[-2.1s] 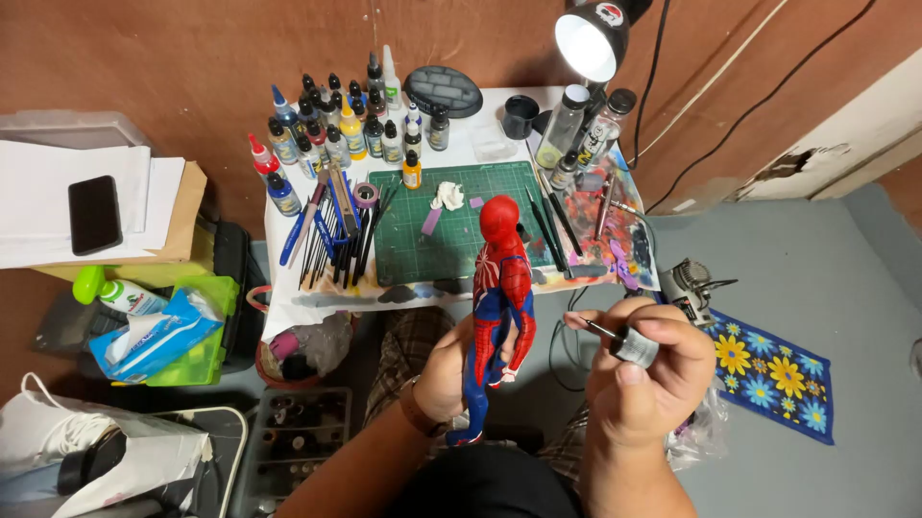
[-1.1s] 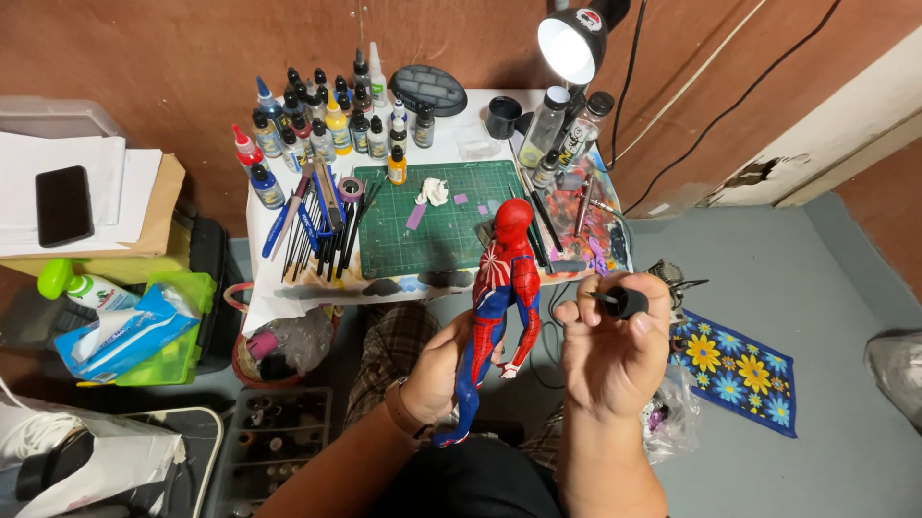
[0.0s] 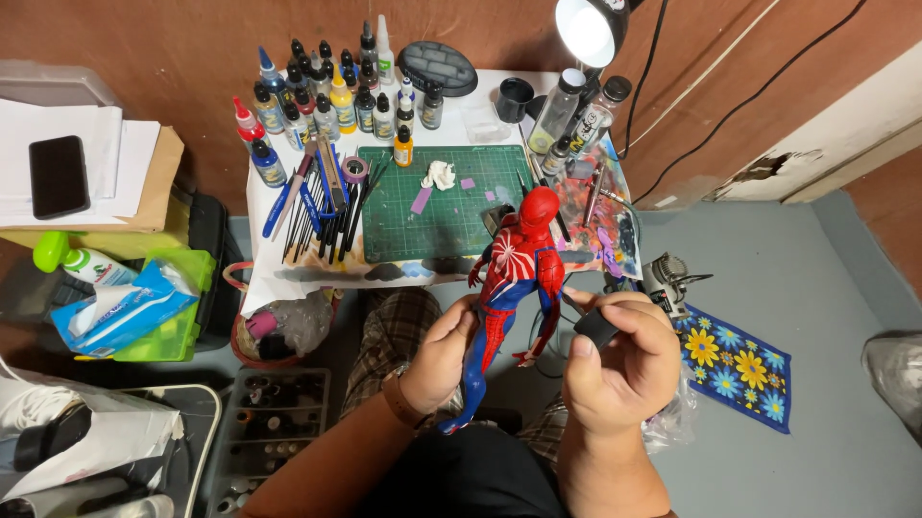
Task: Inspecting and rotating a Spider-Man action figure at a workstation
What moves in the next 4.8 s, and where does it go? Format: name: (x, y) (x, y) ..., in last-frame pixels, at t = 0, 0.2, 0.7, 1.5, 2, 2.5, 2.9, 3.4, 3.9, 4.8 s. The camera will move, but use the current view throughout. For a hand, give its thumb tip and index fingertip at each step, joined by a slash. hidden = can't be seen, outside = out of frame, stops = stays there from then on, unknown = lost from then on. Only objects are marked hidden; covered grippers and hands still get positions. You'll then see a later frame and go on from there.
dark bottle cap with applicator brush: (594, 329) (589, 327) (585, 326) (583, 326) (585, 327) (586, 326) (586, 326) (593, 328) (615, 347) (598, 339)
right hand: (581, 336)/(611, 315) (575, 334)/(604, 313) (571, 330)/(599, 313) (569, 330)/(597, 315) (572, 332)/(602, 314) (570, 331)/(599, 314) (573, 333)/(600, 313) (580, 335)/(607, 316) (597, 358)/(634, 339) (586, 353)/(619, 334)

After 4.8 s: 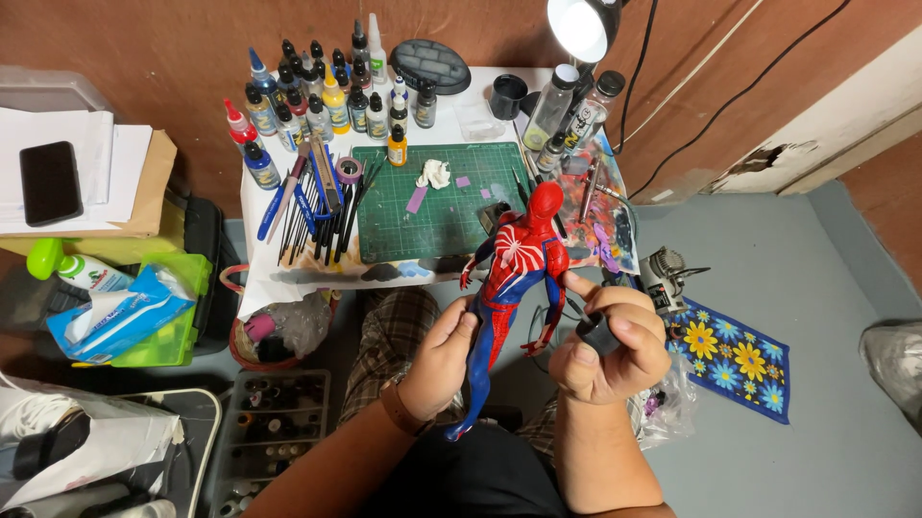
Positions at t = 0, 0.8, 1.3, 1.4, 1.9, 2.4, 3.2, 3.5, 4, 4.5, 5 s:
Spider-Man action figure: (506, 294) (506, 294) (506, 295) (506, 295) (504, 293) (480, 284) (425, 277) (468, 292) (498, 316) stops
dark bottle cap with applicator brush: (596, 334) (605, 338) (612, 339) (613, 339) (630, 337) (654, 317) (572, 279) (649, 331) (622, 380) stops
left hand: (471, 310)/(490, 294) (472, 311)/(489, 295) (473, 313)/(489, 298) (472, 314)/(488, 297) (472, 312)/(490, 298) (450, 305)/(475, 305) (394, 301)/(414, 301) (427, 315)/(444, 316) (453, 340)/(468, 328) stops
right hand: (584, 348)/(617, 328) (593, 354)/(624, 334) (600, 356)/(631, 334) (602, 354)/(631, 332) (622, 355)/(647, 333) (658, 327)/(675, 306) (561, 284)/(579, 266) (644, 353)/(675, 328) (615, 392)/(652, 380) stops

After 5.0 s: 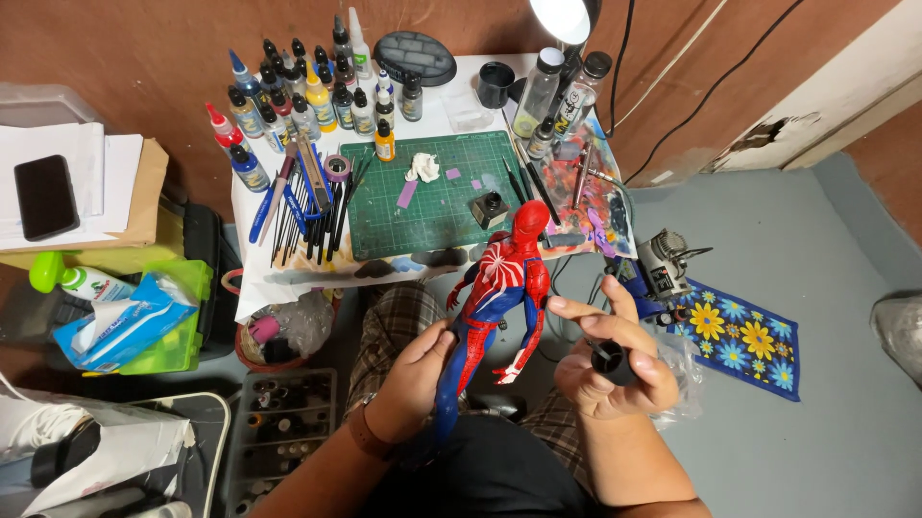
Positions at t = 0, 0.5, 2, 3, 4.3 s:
Spider-Man action figure: (490, 307) (491, 307) (452, 288) (476, 312) (457, 311)
dark bottle cap with applicator brush: (611, 361) (608, 366) (623, 262) (596, 332) (590, 299)
left hand: (448, 334)/(465, 320) (449, 332)/(468, 323) (424, 311)/(449, 313) (467, 323)/(491, 327) (447, 306)/(460, 289)
right hand: (607, 377)/(637, 362) (599, 386)/(623, 363) (617, 266)/(638, 251) (591, 349)/(613, 316) (611, 311)/(598, 288)

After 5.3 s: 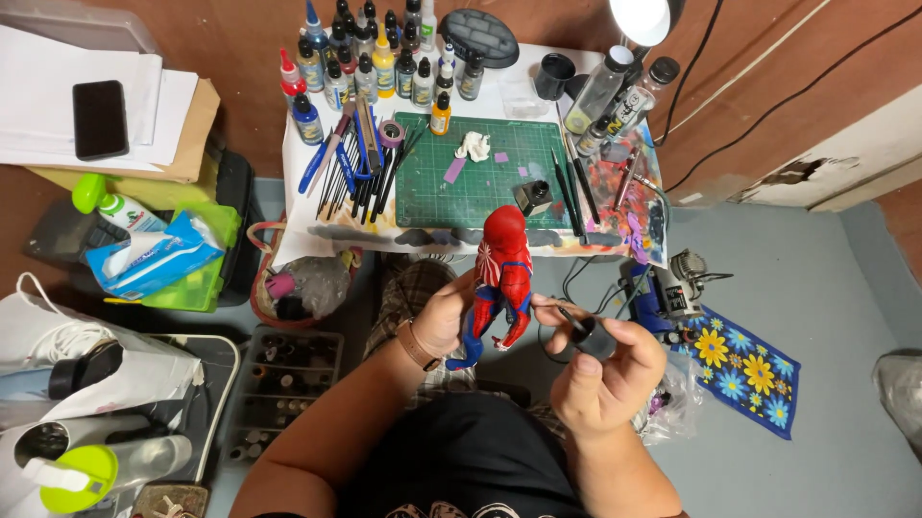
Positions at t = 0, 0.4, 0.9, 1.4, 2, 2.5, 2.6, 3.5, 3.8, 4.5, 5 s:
dark bottle cap with applicator brush: (591, 337) (575, 339) (572, 343) stops
right hand: (586, 360)/(605, 330) (564, 356)/(592, 329) (557, 357)/(589, 331) (556, 357)/(588, 331) stops

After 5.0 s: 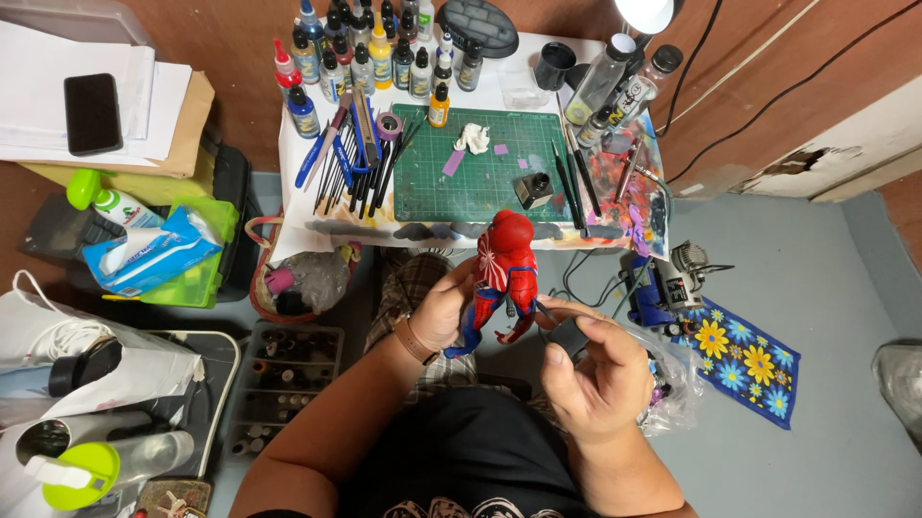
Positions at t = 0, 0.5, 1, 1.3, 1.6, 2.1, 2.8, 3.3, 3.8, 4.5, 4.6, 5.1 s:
dark bottle cap with applicator brush: (568, 337) (569, 336) (578, 336) (587, 327) (571, 330) (562, 330) (560, 330) (562, 328) (563, 327) (546, 340) (542, 341) (538, 339)
left hand: (480, 272)/(504, 251) (482, 269)/(507, 253) (481, 273)/(504, 250) (481, 272)/(500, 251) (490, 281)/(508, 257) (491, 279)/(515, 255) (490, 279)/(510, 257) (487, 277)/(508, 257) (485, 277)/(507, 253) (489, 286)/(515, 284) (489, 289)/(514, 284) (486, 302)/(509, 279)
right hand: (552, 350)/(582, 327) (551, 349)/(581, 326) (564, 352)/(593, 327) (580, 344)/(601, 319) (559, 345)/(588, 323) (548, 341)/(576, 324) (544, 339)/(576, 321) (546, 339)/(578, 320) (549, 338)/(581, 318) (530, 354)/(559, 329) (526, 354)/(554, 329) (522, 353)/(550, 328)

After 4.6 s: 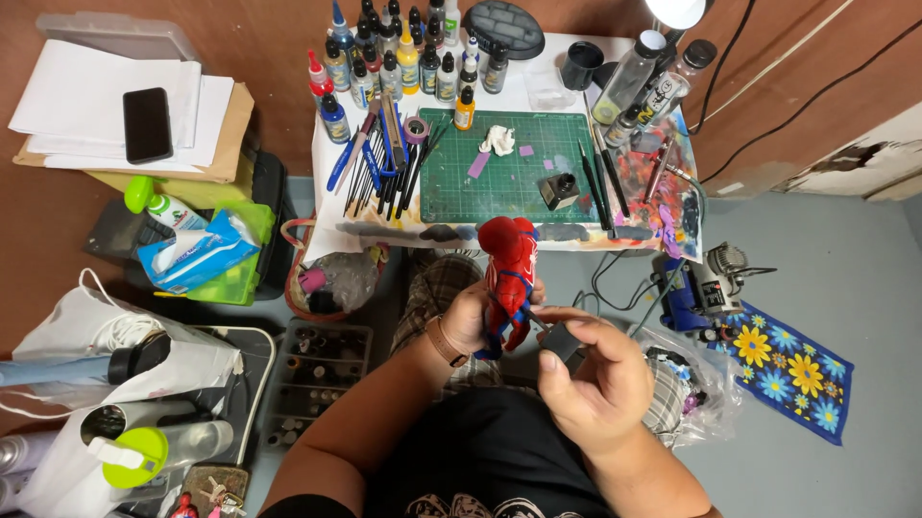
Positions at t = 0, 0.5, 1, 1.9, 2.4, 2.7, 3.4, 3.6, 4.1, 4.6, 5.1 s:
left hand: (511, 289)/(537, 285) (508, 302)/(531, 279) (508, 294)/(530, 283) (509, 290)/(528, 281) (510, 289)/(529, 281) (510, 292)/(541, 288) (513, 298)/(552, 295) (528, 303)/(556, 298) (524, 302)/(555, 300) (514, 304)/(551, 296) (514, 305)/(548, 294)
right hand: (544, 354)/(572, 329) (540, 352)/(569, 327) (541, 348)/(572, 326) (547, 349)/(580, 326) (550, 348)/(584, 328) (546, 348)/(579, 328) (543, 337)/(574, 318) stops

